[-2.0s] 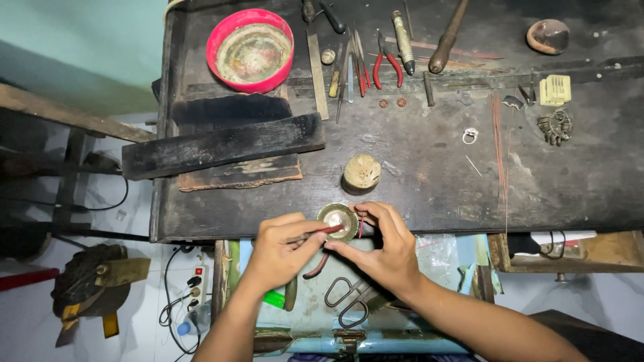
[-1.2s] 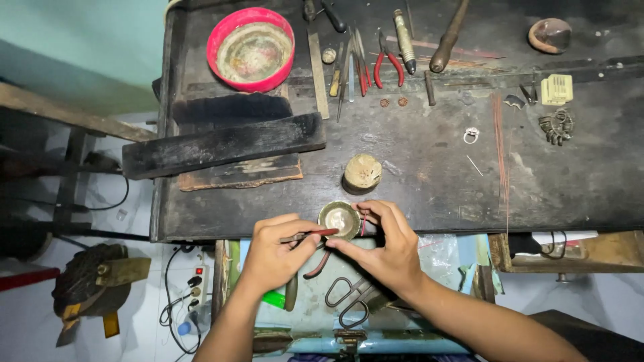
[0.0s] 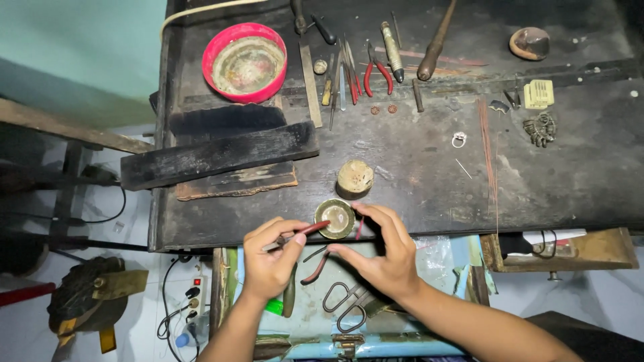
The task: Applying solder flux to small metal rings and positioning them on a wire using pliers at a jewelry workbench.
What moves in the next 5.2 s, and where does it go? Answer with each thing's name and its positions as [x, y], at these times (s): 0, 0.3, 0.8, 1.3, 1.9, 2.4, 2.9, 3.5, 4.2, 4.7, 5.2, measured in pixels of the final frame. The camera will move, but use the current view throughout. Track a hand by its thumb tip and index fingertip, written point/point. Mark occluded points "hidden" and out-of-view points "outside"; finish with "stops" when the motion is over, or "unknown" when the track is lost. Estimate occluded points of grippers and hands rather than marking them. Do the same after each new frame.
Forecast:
small green cup: [334, 218] [334, 218] [334, 218] [334, 218] [334, 218] [334, 218] [334, 218] [334, 218] [329, 221] [317, 190] [313, 187]
red-handled pliers: [305, 231] [317, 238] [322, 231] [318, 239] [330, 249] [345, 247] [395, 271] [354, 263] stops
thin wire with red sleeve: [359, 229] [364, 248] [369, 235] [358, 243] [361, 254] [380, 247] hidden hidden [403, 255] [407, 230] [407, 227]
left hand: [301, 233]/[309, 227] [315, 241]/[322, 235] [323, 233]/[327, 227] [316, 241]/[322, 238] [331, 260]/[327, 223] [317, 276]/[308, 213] [308, 242]/[298, 213] [310, 234]/[302, 214] [342, 236]/[318, 202] [335, 206]/[303, 176] [331, 202]/[299, 174]
right hand: [330, 249]/[358, 208] [346, 251]/[361, 228] [363, 235]/[370, 215] [351, 245]/[354, 225] [356, 253]/[354, 238] [366, 242]/[374, 224] [412, 288]/[421, 263] [362, 272]/[374, 257] [386, 255]/[396, 239] [415, 229]/[403, 225] [415, 228]/[403, 225]

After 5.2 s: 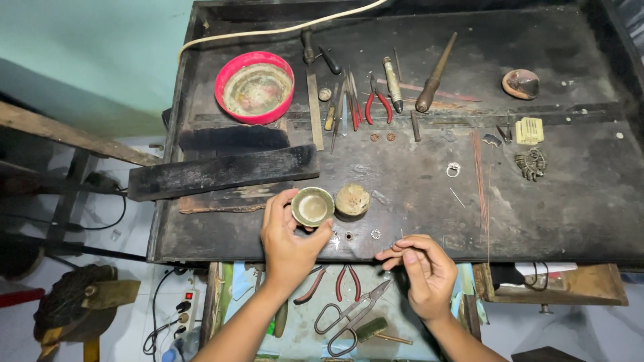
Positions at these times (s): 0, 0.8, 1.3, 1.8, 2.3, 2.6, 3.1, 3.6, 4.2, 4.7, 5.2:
small green cup: [313, 206] [307, 203] [313, 207] [313, 210] [314, 210] [310, 207] [316, 211] [315, 213] [318, 231] [319, 240] [335, 239]
left hand: [329, 221]/[300, 193] [325, 217]/[294, 191] [333, 220]/[300, 195] [334, 223]/[300, 196] [334, 222]/[300, 197] [332, 220]/[297, 195] [334, 225]/[301, 198] [334, 229]/[303, 200] [332, 247]/[308, 218] [332, 255]/[308, 221] [348, 255]/[325, 224]

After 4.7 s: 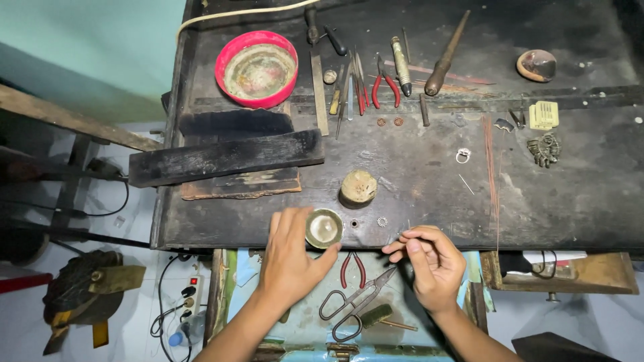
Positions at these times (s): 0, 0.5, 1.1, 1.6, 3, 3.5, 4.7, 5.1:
small green cup: [323, 228] [339, 227] [345, 229] stops
metal shears: [357, 301] [357, 301] [357, 301] [357, 301] [351, 320] [368, 267] stops
thin wire with red sleeve: [408, 234] [404, 234] [388, 245] [369, 254] [445, 218] [436, 202] [433, 216] [432, 218]
left hand: [337, 243]/[312, 208] [353, 243]/[330, 212] [356, 264]/[352, 245] [359, 261]/[361, 251] [323, 335]/[319, 328] [357, 303]/[353, 282] [348, 293]/[337, 287] [346, 292]/[337, 287]
right hand: [411, 241]/[404, 238] [404, 242]/[401, 237] [391, 255]/[406, 240] [377, 263]/[390, 237] [433, 227]/[445, 213] [425, 213]/[426, 199] [424, 225]/[425, 216] [421, 224]/[424, 219]

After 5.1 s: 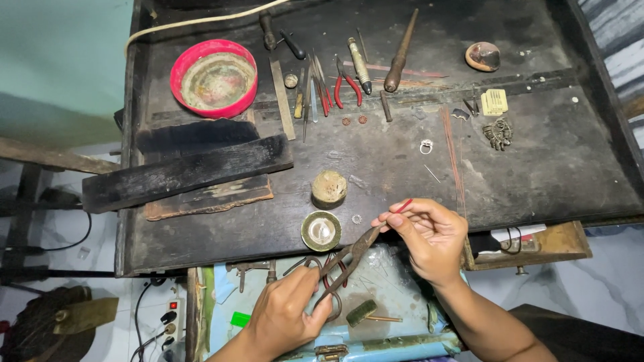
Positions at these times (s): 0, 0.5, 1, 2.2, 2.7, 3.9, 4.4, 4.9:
right hand: [391, 216]/[393, 211] [391, 218]/[393, 214] [392, 219]/[394, 215] [388, 222]/[391, 219] [387, 224]/[392, 223] stops

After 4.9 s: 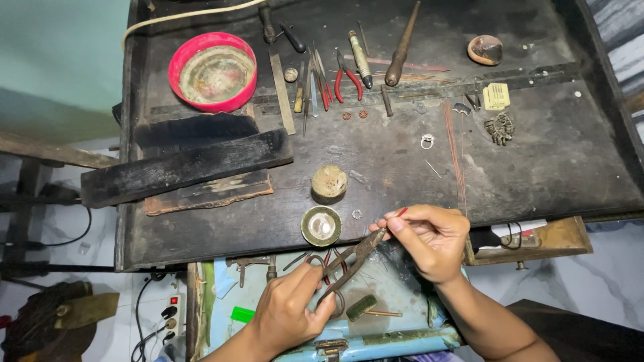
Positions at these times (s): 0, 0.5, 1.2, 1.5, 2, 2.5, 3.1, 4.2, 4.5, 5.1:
thin wire with red sleeve: [397, 216] [410, 207] [407, 207] [406, 207] [406, 208] [404, 209] [404, 211] stops
left hand: [330, 290]/[321, 287] [329, 288]/[318, 284] [328, 285]/[317, 274] stops
right hand: [392, 220]/[391, 221] [405, 214]/[402, 210] [399, 215]/[404, 219] [399, 215]/[404, 219] [398, 216]/[403, 218] [396, 216]/[401, 220] [393, 218]/[400, 221] [391, 220]/[392, 223] stops

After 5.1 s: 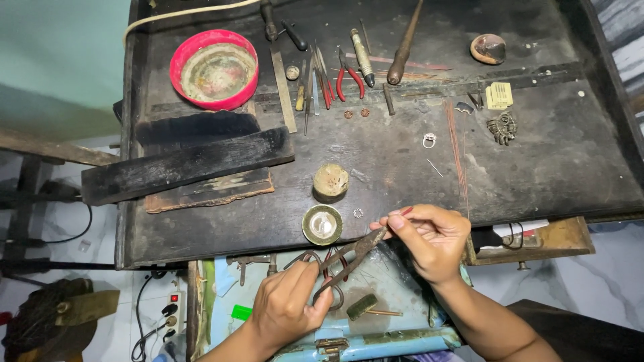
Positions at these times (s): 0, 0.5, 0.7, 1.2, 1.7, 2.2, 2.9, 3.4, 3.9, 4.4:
thin wire with red sleeve: [404, 213] [408, 206] [410, 206] [411, 208] [408, 208] [403, 210] [401, 213] [415, 203] [412, 209] [409, 212]
right hand: [393, 219]/[395, 221] [400, 214]/[400, 213] [402, 213]/[402, 212] [402, 214]/[403, 215] [400, 215]/[401, 216] [395, 217]/[397, 220] [391, 220]/[394, 221] [406, 210]/[409, 202] [399, 214]/[410, 212] [398, 216]/[406, 215]

